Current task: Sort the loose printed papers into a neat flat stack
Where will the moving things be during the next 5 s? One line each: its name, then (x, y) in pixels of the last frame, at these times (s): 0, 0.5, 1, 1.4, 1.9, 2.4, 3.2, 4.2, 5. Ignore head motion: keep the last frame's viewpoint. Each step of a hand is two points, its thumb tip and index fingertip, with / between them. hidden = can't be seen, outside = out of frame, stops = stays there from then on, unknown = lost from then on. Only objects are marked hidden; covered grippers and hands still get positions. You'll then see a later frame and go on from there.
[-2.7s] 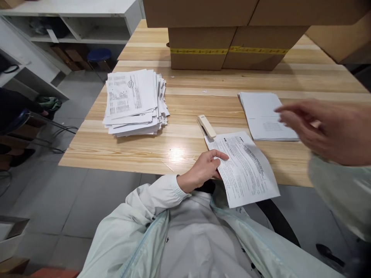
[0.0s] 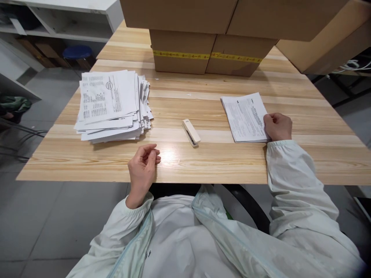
printed sheets with oval stamp: (108, 96) (108, 96) (103, 93) (103, 91) (105, 91) (106, 88) (106, 88) (130, 132) (176, 153)
left hand: (155, 150)/(156, 147) (115, 117)/(119, 115) (128, 117)/(124, 102) (125, 118)/(131, 102) (120, 110)/(131, 96) (132, 114)/(125, 107) (127, 114)/(125, 106) (137, 158)/(146, 161) (118, 153)/(142, 139)
right hand: (265, 116)/(265, 119) (199, 144)/(197, 140) (160, 161)/(154, 161) (154, 165)/(148, 165) (155, 165)/(149, 164) (156, 165)/(152, 165) (156, 165)/(152, 166) (164, 144)/(158, 139) (186, 157)/(184, 151)

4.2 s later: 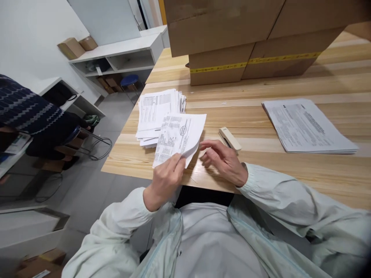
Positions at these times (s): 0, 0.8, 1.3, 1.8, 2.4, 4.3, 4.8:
printed sheets with oval stamp: (179, 139) (223, 159) (214, 163) (214, 165) (236, 156) (272, 181) (279, 183)
left hand: (184, 161)/(188, 165) (172, 156)/(186, 145) (195, 158)/(201, 154) (193, 158)/(200, 154) (197, 167)/(209, 159) (261, 187)/(254, 165) (256, 182)/(250, 162)
right hand: (207, 150)/(199, 146) (230, 163)/(227, 158) (294, 142)/(282, 160) (275, 148)/(277, 165) (243, 159)/(245, 147) (282, 166)/(294, 176) (250, 116)/(243, 119)

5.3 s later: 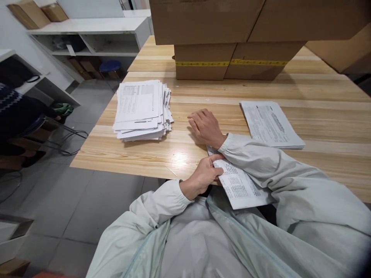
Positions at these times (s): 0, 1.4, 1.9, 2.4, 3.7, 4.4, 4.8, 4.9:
printed sheets with oval stamp: (241, 181) (271, 111) (272, 116) (269, 124) stops
printed sheets with shaded table: (139, 101) (139, 101) (139, 101) (139, 101) (135, 94) (136, 95) stops
left hand: (225, 173)/(230, 158) (185, 149)/(179, 138) (184, 150)/(180, 140) (168, 145)/(170, 141) (146, 119)/(158, 104) (145, 114)/(155, 100) (142, 111)/(148, 112) (138, 110)/(148, 108)
right hand: (189, 120)/(186, 119) (294, 121)/(292, 129) (298, 129)/(295, 135) (311, 126)/(315, 124) (192, 158)/(188, 158) stops

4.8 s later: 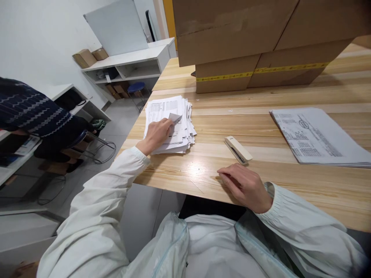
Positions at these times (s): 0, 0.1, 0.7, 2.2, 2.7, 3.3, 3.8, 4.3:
printed sheets with shaded table: (165, 114) (165, 114) (216, 163) (225, 162) (239, 169) (243, 168) (240, 184) (232, 158)
left hand: (168, 126)/(173, 126) (165, 125)/(173, 123) (223, 191)/(222, 183) (185, 167)/(183, 161) (196, 163)/(205, 161) (195, 162)/(201, 159) (205, 189)/(219, 175) (201, 168)/(203, 162)
right hand: (222, 175)/(218, 175) (223, 175)/(219, 175) (234, 161)/(214, 149) (247, 174)/(242, 172) (267, 176)/(263, 175) (272, 175)/(279, 192) (259, 184)/(261, 159) (239, 167)/(236, 160)

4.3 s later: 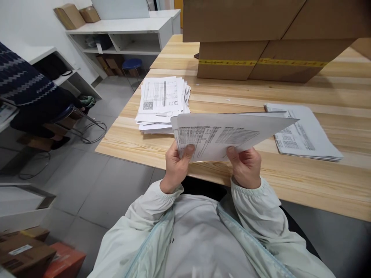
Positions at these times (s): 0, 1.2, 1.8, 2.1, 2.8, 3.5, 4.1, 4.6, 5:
printed sheets with shaded table: (223, 136) (250, 165) (267, 181) (267, 175) (265, 188) (303, 160) (321, 114) (298, 125) (296, 128)
left hand: (193, 145)/(195, 140) (232, 187)/(246, 186) (256, 187)/(260, 179) (252, 178)/(256, 169) (252, 176)/(254, 168) (260, 199)/(313, 207) (206, 153)/(203, 141) (206, 154)/(206, 145) (207, 155)/(207, 145)
right hand: (228, 148)/(226, 142) (276, 159)/(269, 171) unknown

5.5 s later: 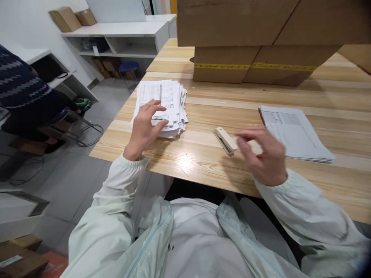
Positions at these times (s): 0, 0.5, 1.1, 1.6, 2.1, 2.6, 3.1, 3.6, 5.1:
printed sheet with QR code: (157, 98) (154, 98) (155, 98) (157, 100) (183, 131) (171, 138) (172, 140) (165, 131) (160, 106)
printed sheets with black bar marking: hidden hidden hidden hidden (190, 160) (187, 177) (190, 179) (204, 160) (182, 155)
left hand: (167, 122)/(166, 113) (166, 130)/(167, 114) (163, 114)/(158, 122) (154, 110)/(145, 122) (182, 159)/(180, 145) (169, 151)/(157, 134) (167, 155)/(157, 140) (144, 144)/(151, 133) (195, 160)/(180, 149)
right hand: (241, 140)/(236, 137) (191, 155)/(186, 154) (191, 155)/(186, 156) (191, 153)/(187, 154) (197, 147)/(191, 143) (195, 155)/(200, 129) (194, 156)/(198, 130) (206, 145)/(207, 153) (187, 182)/(190, 145)

